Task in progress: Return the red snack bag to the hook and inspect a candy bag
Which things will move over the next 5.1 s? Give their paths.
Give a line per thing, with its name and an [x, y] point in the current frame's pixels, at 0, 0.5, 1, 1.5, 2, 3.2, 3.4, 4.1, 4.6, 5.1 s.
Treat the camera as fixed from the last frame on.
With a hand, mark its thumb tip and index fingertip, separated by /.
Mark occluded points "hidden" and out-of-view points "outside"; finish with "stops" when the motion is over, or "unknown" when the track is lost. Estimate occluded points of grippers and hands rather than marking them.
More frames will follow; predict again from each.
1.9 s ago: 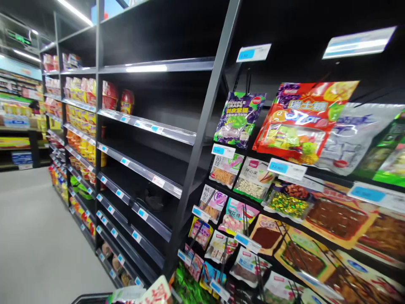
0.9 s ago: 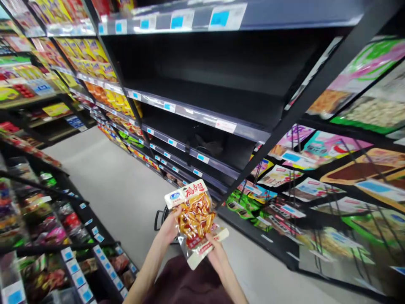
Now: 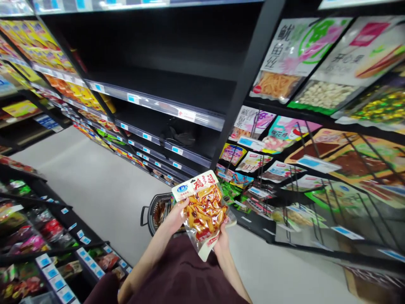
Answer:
red and white chicken wing snack bag: [204, 212] [232, 213] [235, 220] [238, 230] [232, 232] [241, 241] [241, 242] [243, 240] [241, 239] [237, 236]
left hand: [190, 199]/[194, 197] [233, 233]/[231, 223] [230, 236]/[226, 224] [229, 248]/[227, 232] [221, 231]/[219, 228] [228, 228]/[224, 238] [229, 228]/[225, 237] [230, 227]/[229, 234] [228, 224]/[227, 231] [230, 229]/[228, 223]
right hand: [222, 221]/[216, 215] [244, 230]/[235, 223] [267, 260]/[249, 236] [245, 240]/[243, 232] [245, 233]/[242, 235] [255, 236]/[251, 242] [256, 235]/[251, 240] [257, 233]/[251, 236] [263, 230]/[253, 235] [255, 227]/[247, 228]

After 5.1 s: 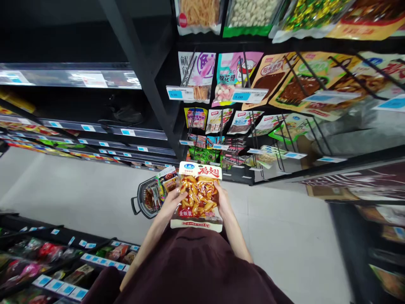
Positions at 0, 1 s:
red and white chicken wing snack bag: [199, 196] [194, 187]
left hand: [188, 193]/[190, 188] [183, 191]/[182, 182]
right hand: [213, 182]/[209, 186] [202, 205]/[207, 191]

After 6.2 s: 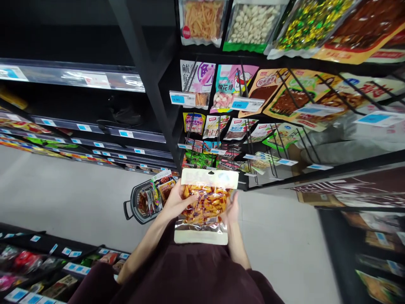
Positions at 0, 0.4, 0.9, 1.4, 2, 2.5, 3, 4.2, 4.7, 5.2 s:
left hand: [199, 197]/[193, 177] [195, 197]/[190, 183] [193, 197]/[188, 185] [196, 200]/[190, 185] [197, 200]/[189, 184] [199, 201]/[189, 183] [198, 198]/[186, 183] [199, 198]/[191, 185] [191, 192]/[191, 184] [187, 194]/[189, 184]
right hand: [232, 195]/[215, 190] [215, 196]/[215, 196] [213, 195]/[214, 194] [214, 196]/[215, 196] [210, 202]/[215, 194] [210, 199]/[215, 194] [208, 199]/[214, 193] [212, 197]/[216, 193] [214, 193]/[216, 191] [219, 191]/[218, 189]

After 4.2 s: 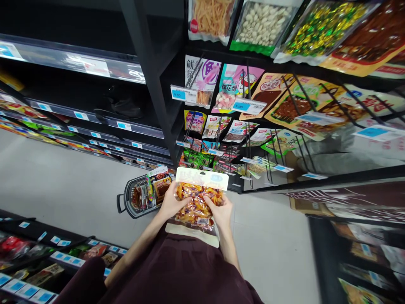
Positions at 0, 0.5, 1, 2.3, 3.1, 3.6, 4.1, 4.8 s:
red and white chicken wing snack bag: [197, 205] [196, 203] [195, 203] [193, 204] [196, 203] [202, 200] [197, 209] [185, 195]
left hand: [192, 197]/[185, 183] [185, 191]/[185, 183] [181, 192]/[183, 182] [183, 195]/[182, 182] [189, 208]/[187, 192] [191, 211]/[190, 196] [185, 216]/[197, 200] [168, 185]/[175, 180]
right hand: [205, 197]/[210, 193] [207, 194]/[210, 192] [213, 191]/[212, 190] [212, 193]/[210, 192] [215, 192]/[215, 191] [224, 189]/[218, 187] [206, 192]/[200, 190] [197, 188]/[204, 181]

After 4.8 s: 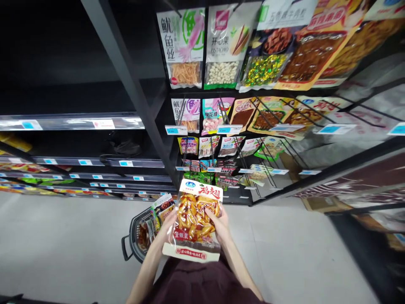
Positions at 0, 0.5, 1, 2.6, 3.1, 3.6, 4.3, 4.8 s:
red and white chicken wing snack bag: [196, 220] [176, 211] [163, 220] hidden hidden [295, 196] [285, 176] [282, 174]
left hand: [178, 212]/[183, 206] [162, 214]/[164, 200] [151, 219]/[154, 210] unknown
right hand: [206, 209]/[211, 201] [186, 204]/[191, 196] [173, 218]/[177, 214] unknown

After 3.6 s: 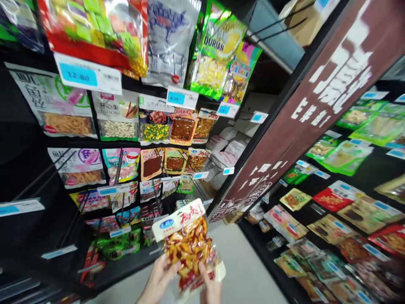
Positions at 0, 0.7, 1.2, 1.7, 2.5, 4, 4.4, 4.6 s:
red and white chicken wing snack bag: [189, 247] [181, 217] [184, 216] [209, 212] [223, 206] [223, 188] [220, 188] [220, 185]
left hand: [180, 263]/[179, 252] [173, 228]/[174, 223] [174, 223]/[174, 219] [193, 210]/[192, 206] [220, 187]/[223, 184] [222, 170]/[225, 171] [221, 173]/[225, 171] [220, 173]/[225, 168]
right hand: [203, 263]/[210, 244] [199, 243]/[200, 237] [207, 234]/[197, 235] [212, 227]/[212, 222] [220, 219]/[215, 214] [216, 199]/[211, 195] [217, 197]/[212, 194] [217, 194]/[212, 191]

